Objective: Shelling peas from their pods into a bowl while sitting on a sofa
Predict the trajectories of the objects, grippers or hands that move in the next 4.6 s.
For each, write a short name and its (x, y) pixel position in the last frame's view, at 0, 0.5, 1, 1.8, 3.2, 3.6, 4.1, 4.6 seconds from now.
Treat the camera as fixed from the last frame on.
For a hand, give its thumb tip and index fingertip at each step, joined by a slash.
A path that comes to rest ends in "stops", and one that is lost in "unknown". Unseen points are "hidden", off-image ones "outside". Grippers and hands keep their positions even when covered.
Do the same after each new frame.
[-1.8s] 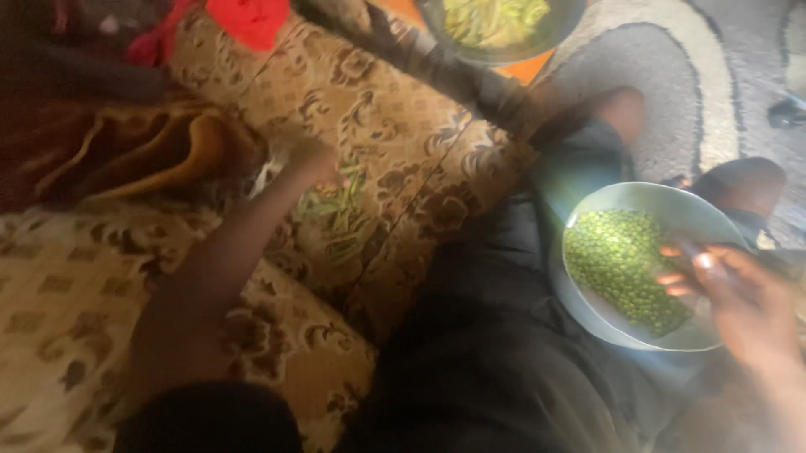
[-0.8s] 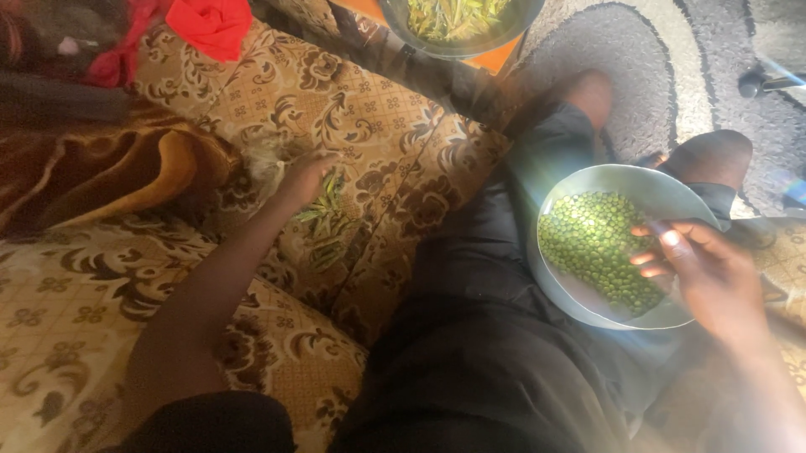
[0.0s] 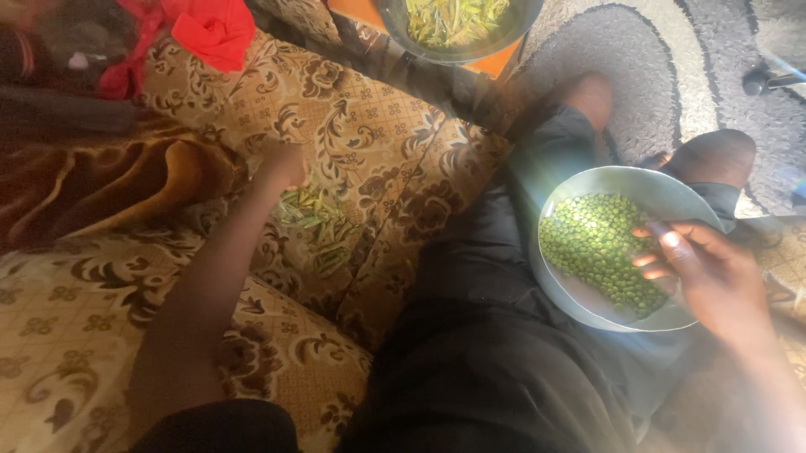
handful of pea pods: hidden hidden hidden hidden (645, 202) (620, 198) (630, 187) (640, 218)
bright green pea pod: hidden hidden hidden hidden (659, 207) (663, 205) (692, 217) (700, 219)
left hand: (299, 181)/(291, 181) (291, 180)/(290, 166) (293, 184)/(302, 174) (331, 258)/(339, 251) (664, 165)/(666, 174) (621, 155)/(628, 171) (678, 184)/(645, 193) (698, 229)/(687, 208)
right hand: (666, 233)/(648, 240) (667, 233)/(649, 243) (668, 233)/(652, 239) (668, 231)/(652, 234) (656, 238)/(664, 230) (693, 232)/(690, 226) (720, 229)/(723, 214) (703, 233)/(711, 210)

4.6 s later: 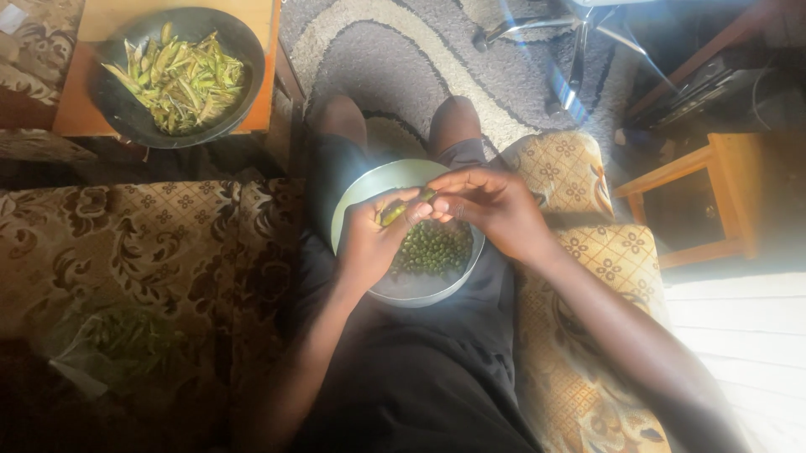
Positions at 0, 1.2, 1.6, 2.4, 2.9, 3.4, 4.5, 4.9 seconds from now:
handful of pea pods: (392, 215) (380, 211) (368, 204) (365, 200) (369, 207) (387, 200) (392, 205) (384, 205)
bright green pea pod: (427, 196) (420, 194) (412, 198) (435, 173) (441, 183) (412, 185) (436, 189) (437, 187)
left hand: (429, 204)/(420, 189) (419, 199)/(412, 197) (401, 188)/(393, 193) (392, 192)/(383, 189) (403, 193)/(398, 175) (415, 195)/(407, 191) (419, 198)/(423, 195) (413, 196)/(415, 191)
right hand: (432, 207)/(428, 187) (426, 196)/(424, 193) (430, 192)/(426, 190) (468, 158)/(466, 155) (455, 169)/(454, 164) (420, 213)/(418, 189) (436, 196)/(432, 182) (441, 193)/(440, 177)

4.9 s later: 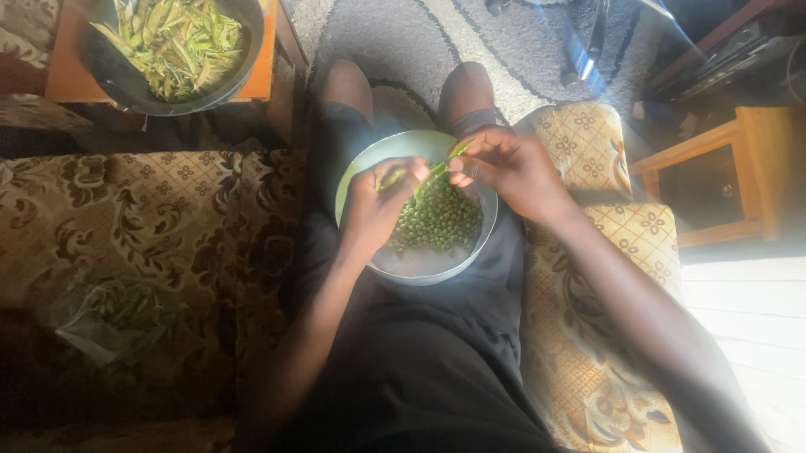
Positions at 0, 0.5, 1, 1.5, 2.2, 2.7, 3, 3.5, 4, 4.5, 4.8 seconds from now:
handful of pea pods: (389, 180) (123, 10) (411, 179) (400, 177) (406, 180) stops
yellowish pea pod: hidden hidden hidden (434, 178) (433, 194) (433, 188) (433, 184) (442, 170) (433, 182) (436, 177) (437, 185)
left hand: (420, 170)/(422, 165) outside/(152, 12) (458, 211)/(443, 129) (436, 165)/(446, 157) (448, 186)/(437, 164) (441, 185)/(429, 167) (441, 180)/(429, 164) (446, 187)/(430, 160) (431, 180)/(425, 161) (437, 177)/(429, 162) (438, 177)/(430, 166)
right hand: (449, 168)/(449, 150) (458, 165)/(455, 148) (439, 183)/(433, 159) (441, 171)/(439, 158) (441, 172)/(441, 154) (438, 176)/(436, 165) (442, 168)/(439, 162) (448, 159)/(445, 157) (442, 161)/(441, 147) (443, 169)/(440, 159) (445, 170)/(438, 165)

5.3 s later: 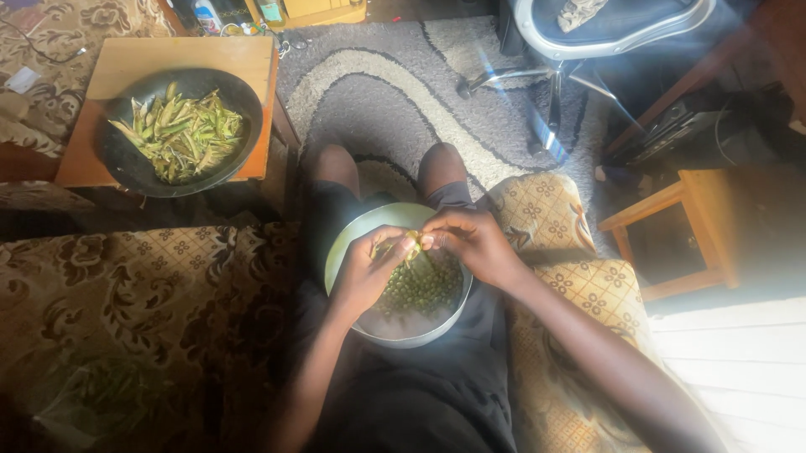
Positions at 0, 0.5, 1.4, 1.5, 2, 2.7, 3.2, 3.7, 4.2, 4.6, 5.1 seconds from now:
yellowish pea pod: (417, 244) (415, 237) (419, 245) (416, 239) (411, 238) (410, 237) (233, 109) hidden hidden hidden hidden
small green pea pod: hidden hidden hidden hidden hidden hidden hidden hidden (410, 256) (416, 212) (416, 223)
left hand: (412, 238)/(413, 236) (408, 238)/(406, 234) (411, 241)/(411, 238) (411, 240)/(411, 237) (414, 251)/(405, 237) (405, 250)/(405, 234) (229, 129)/(233, 124) (263, 143)/(279, 142) (403, 197)/(435, 196) (388, 206)/(404, 195) (413, 220)/(413, 211)
right hand: (422, 235)/(414, 231) (421, 241)/(419, 210) (423, 231)/(418, 225) (423, 232)/(419, 225) (423, 229)/(421, 221) (423, 231)/(420, 219) (444, 212)/(434, 202) (436, 215)/(427, 206) (415, 244)/(413, 229) (424, 229)/(426, 218) (419, 237)/(421, 227)

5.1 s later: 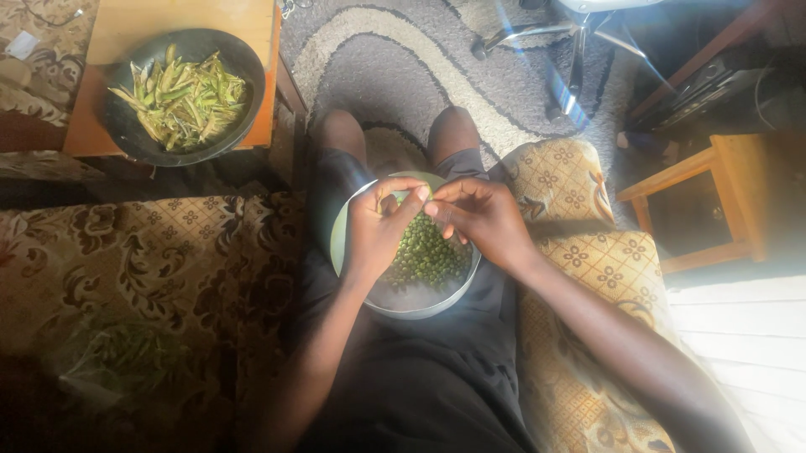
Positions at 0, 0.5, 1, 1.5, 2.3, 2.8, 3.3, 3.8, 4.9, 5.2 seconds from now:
small green pea pod: (426, 195) (430, 198) (425, 201) (436, 181) (423, 221) (414, 202) hidden hidden hidden hidden
pale yellow-green pea pod: hidden hidden hidden hidden hidden hidden hidden (405, 214) (431, 198) (433, 198)
left hand: (422, 192)/(422, 183) (430, 198)/(426, 186) (414, 194)/(411, 182) (398, 193)/(401, 180) (413, 207)/(415, 200) (417, 213)/(408, 194) (191, 45)/(196, 76) (379, 158)/(437, 161) (436, 211)/(423, 193) (438, 210)/(423, 192)
right hand: (428, 210)/(431, 199) (432, 210)/(431, 202) (432, 201)/(434, 194) (437, 191)/(435, 182) (427, 210)/(422, 196) (433, 196)/(417, 183) (448, 190)/(440, 162) (413, 235)/(412, 213) (429, 200)/(429, 195) (435, 197)/(433, 191)

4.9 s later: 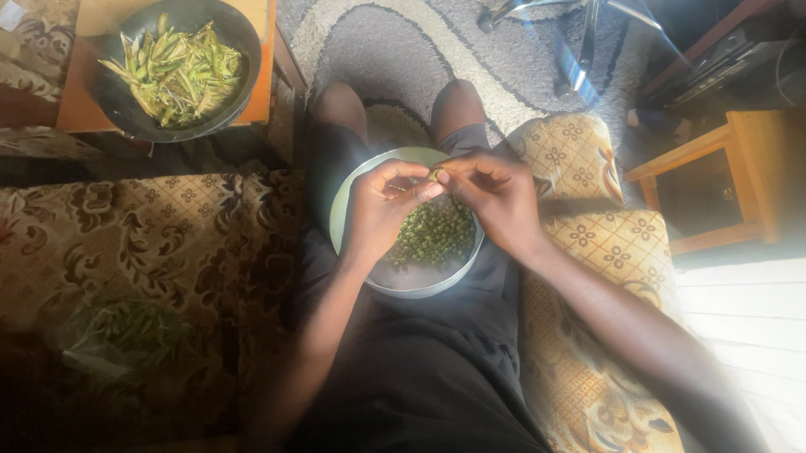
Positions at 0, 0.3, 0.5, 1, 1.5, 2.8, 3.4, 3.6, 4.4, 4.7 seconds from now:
pale yellow-green pea pod: (435, 174) (436, 173) (439, 172) (429, 171) (406, 172) (421, 180) (435, 185) (441, 177) (440, 177) (440, 169)
left hand: (440, 187)/(426, 168) (442, 186)/(426, 167) (441, 183)/(428, 157) (413, 186)/(406, 167) (408, 174)/(402, 163) (410, 176)/(409, 161) (419, 180)/(423, 160) (410, 182)/(426, 160) (416, 187)/(420, 165) (409, 179)/(418, 159)
right hand: (432, 175)/(432, 169) (439, 172)/(436, 166) (442, 170)/(436, 164) (457, 148)/(454, 141) (438, 168)/(438, 173) (424, 196)/(424, 162) (427, 175)/(431, 164) (434, 167)/(437, 159) (438, 166)/(443, 153) (442, 160)/(445, 146)

